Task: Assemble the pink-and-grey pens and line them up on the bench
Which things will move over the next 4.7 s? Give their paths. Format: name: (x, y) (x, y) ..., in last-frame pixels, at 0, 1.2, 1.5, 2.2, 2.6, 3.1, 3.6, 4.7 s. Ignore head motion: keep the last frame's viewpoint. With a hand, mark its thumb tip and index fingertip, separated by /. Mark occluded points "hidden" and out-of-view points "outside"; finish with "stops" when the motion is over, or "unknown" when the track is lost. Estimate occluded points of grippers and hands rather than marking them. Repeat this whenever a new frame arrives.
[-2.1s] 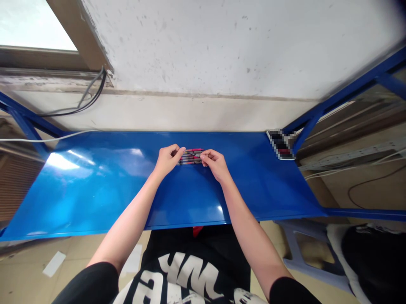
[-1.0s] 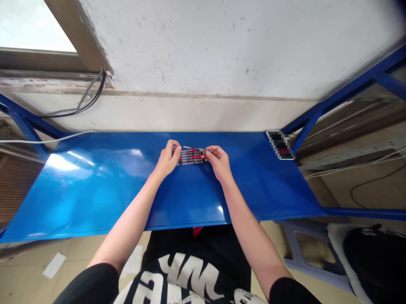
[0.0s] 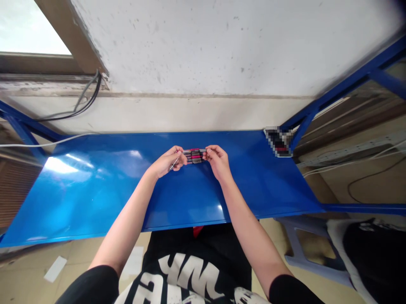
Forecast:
grey pen: (195, 152) (191, 157) stops
left hand: (184, 151)/(181, 152) (184, 158)/(186, 158) (184, 160)/(187, 158) (185, 160)/(187, 159) (185, 160)/(186, 159) (184, 160)/(186, 158) (184, 159)/(185, 156) (188, 159)/(187, 150)
right hand: (207, 149)/(207, 149) (200, 154)/(201, 152) (198, 155)/(199, 152) (198, 155)/(198, 153) (199, 154)/(199, 157) (198, 155)/(199, 159) (198, 155)/(199, 157) (201, 153)/(202, 163)

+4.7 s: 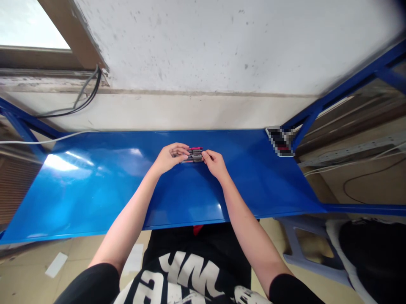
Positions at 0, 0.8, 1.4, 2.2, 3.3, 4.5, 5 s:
grey pen: (189, 155) (180, 151) (171, 147) (171, 149) (174, 176) (177, 174) (181, 173)
left hand: (189, 157)/(188, 149) (162, 137)/(177, 146) (151, 138)/(159, 144) (154, 140)/(159, 147) (156, 171)/(159, 175) (161, 169)/(164, 175) (163, 170)/(165, 174)
right hand: (202, 151)/(203, 161) (199, 153)/(199, 158) (216, 146)/(214, 149) (213, 147)/(210, 150) (211, 149)/(209, 151) (212, 147)/(210, 150) (207, 149)/(203, 152)

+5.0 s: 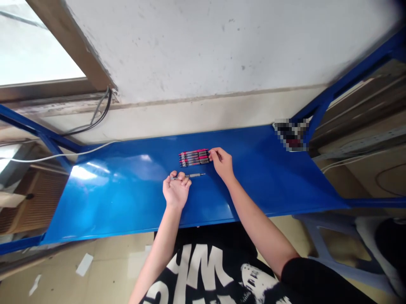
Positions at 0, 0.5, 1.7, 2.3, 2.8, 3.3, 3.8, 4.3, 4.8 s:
grey pen: (189, 176) (192, 177) (186, 176) (189, 174) (194, 168) stops
left hand: (172, 174)/(174, 177) (174, 171)/(177, 173) (169, 174)/(172, 177) (177, 170)/(179, 174) (184, 172)/(184, 170) (185, 172)/(186, 170) (190, 157)/(184, 150) (188, 149)/(187, 145) (180, 147)/(181, 147)
right hand: (213, 150)/(209, 153) (221, 146)/(218, 149) (203, 159)/(200, 162) (198, 174)/(196, 172) (205, 167)/(205, 166) (206, 165)/(207, 163) (205, 147)/(205, 145) (208, 141)/(201, 146) (209, 141)/(201, 147)

